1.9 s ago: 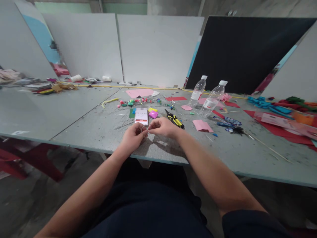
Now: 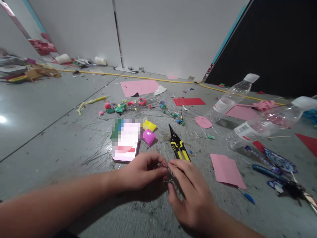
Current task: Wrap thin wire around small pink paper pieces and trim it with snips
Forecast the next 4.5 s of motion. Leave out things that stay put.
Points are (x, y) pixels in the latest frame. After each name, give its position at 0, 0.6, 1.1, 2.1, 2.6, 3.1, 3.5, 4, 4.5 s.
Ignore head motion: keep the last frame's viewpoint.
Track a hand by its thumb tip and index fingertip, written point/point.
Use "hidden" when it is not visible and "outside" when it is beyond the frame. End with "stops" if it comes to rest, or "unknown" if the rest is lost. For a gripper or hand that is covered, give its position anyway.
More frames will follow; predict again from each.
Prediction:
thin silver wire loop: (166, 173) (162, 175) (156, 157) (160, 159) (160, 159) (161, 158) stops
left hand: (171, 173)/(167, 172) (173, 177)/(169, 178) (164, 157)/(162, 165) (165, 162)/(163, 160) (164, 161)/(163, 160) (164, 160)/(162, 158) (164, 162)/(162, 160) (165, 163)/(162, 163) (165, 163)/(164, 161)
right hand: (172, 182)/(167, 167) (172, 177)/(169, 170) (164, 159)/(161, 153) (170, 163)/(164, 158) (167, 164)/(161, 160) (166, 162)/(161, 162) (167, 161)/(164, 164) (166, 161)/(165, 165) (165, 160)/(167, 169)

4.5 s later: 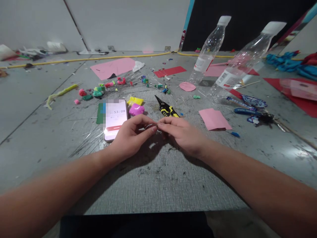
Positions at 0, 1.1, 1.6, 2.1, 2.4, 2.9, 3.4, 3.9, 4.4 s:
left hand: (156, 129)/(156, 127) (157, 128)/(158, 126) (157, 129)/(159, 128) (156, 130)/(155, 133) (155, 128)/(155, 130) (156, 124)/(153, 120) (157, 127)/(156, 119) (158, 129)/(157, 126) (157, 125)/(151, 126)
right hand: (155, 124)/(159, 132) (159, 126)/(157, 130) (157, 124)/(160, 130) (152, 130)/(161, 135) (155, 122)/(159, 132) (157, 132)/(153, 132) (154, 132)/(156, 134) (151, 132)/(160, 124) (154, 132)/(155, 127)

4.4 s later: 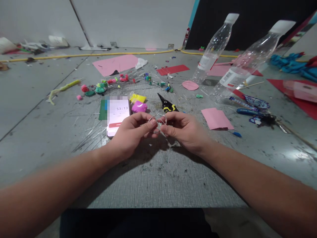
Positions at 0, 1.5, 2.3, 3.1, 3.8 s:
thin silver wire loop: (158, 122) (152, 119) (153, 129) (154, 125) (154, 123)
left hand: (160, 122)/(154, 123) (160, 126)/(152, 123) (162, 137)/(159, 138) (159, 130)/(156, 131) (158, 124)/(153, 116)
right hand: (158, 129)/(158, 124) (160, 127)/(161, 120) (159, 132)/(162, 134) (157, 128)/(160, 126) (166, 123)/(159, 123)

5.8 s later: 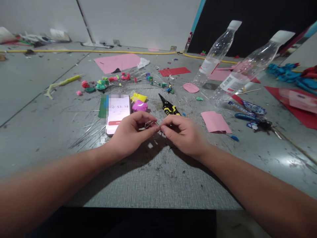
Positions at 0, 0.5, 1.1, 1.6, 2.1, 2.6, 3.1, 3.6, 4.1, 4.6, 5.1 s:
thin silver wire loop: (154, 125) (156, 125) (142, 116) (139, 114) (134, 108) (127, 105) (126, 105) (126, 103) (125, 102) (128, 98) (129, 99)
yellow and black snips: (168, 107) (168, 107) (171, 105) (162, 107) (163, 111) (158, 111) (155, 116) (156, 116) (153, 121) stops
left hand: (159, 128)/(156, 123) (160, 128)/(158, 125) (149, 113)/(145, 118) (150, 111)/(145, 114) (146, 106)/(142, 108) (143, 102)/(137, 103) (141, 100)/(134, 103) (139, 99)/(132, 104) (140, 99)/(131, 103) (141, 99)/(134, 100) (143, 98)/(135, 100)
right hand: (161, 128)/(161, 133) (164, 121)/(164, 128) (174, 109)/(176, 119) (156, 127)/(163, 122) (163, 124)/(170, 128) (165, 123)/(172, 123) (168, 139)/(158, 130) (161, 141)/(160, 131) (167, 141)/(153, 140) (159, 141)/(154, 140) (153, 147)/(163, 140)

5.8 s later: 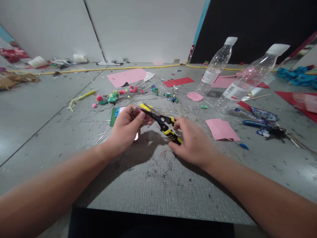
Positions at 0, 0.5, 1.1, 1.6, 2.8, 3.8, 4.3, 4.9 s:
thin silver wire loop: (138, 112) (137, 111) (140, 118) (140, 118) (144, 121) (161, 132) (163, 133) (163, 130)
yellow and black snips: (166, 125) (165, 126) (167, 127) (168, 126) (172, 126) (188, 121) stops
left hand: (150, 110)/(144, 115) (149, 111)/(145, 114) (153, 115)/(148, 118) (152, 115)/(147, 119) (155, 121)/(150, 116) (165, 138)/(162, 120) (161, 127)/(158, 130) (163, 130)/(160, 134)
right hand: (172, 140)/(174, 133) (172, 141)/(172, 127) (178, 139)/(168, 123) (178, 137)/(170, 125) (172, 132)/(176, 132) (163, 134)/(166, 136) (165, 130)/(169, 135) (168, 125)/(168, 129)

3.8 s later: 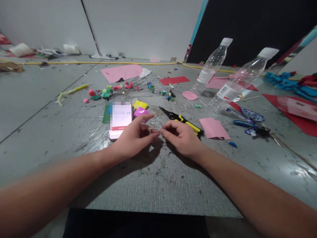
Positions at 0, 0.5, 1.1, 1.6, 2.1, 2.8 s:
left hand: (159, 136)/(156, 118) (156, 125)/(152, 128) (158, 128)/(154, 132) (153, 122)/(151, 130) (154, 123)/(151, 131) (151, 125)/(150, 120)
right hand: (157, 132)/(161, 134) (159, 127)/(163, 133) (162, 123)/(163, 127) (158, 130)/(161, 129) (158, 129)/(161, 128) (163, 130)/(166, 130)

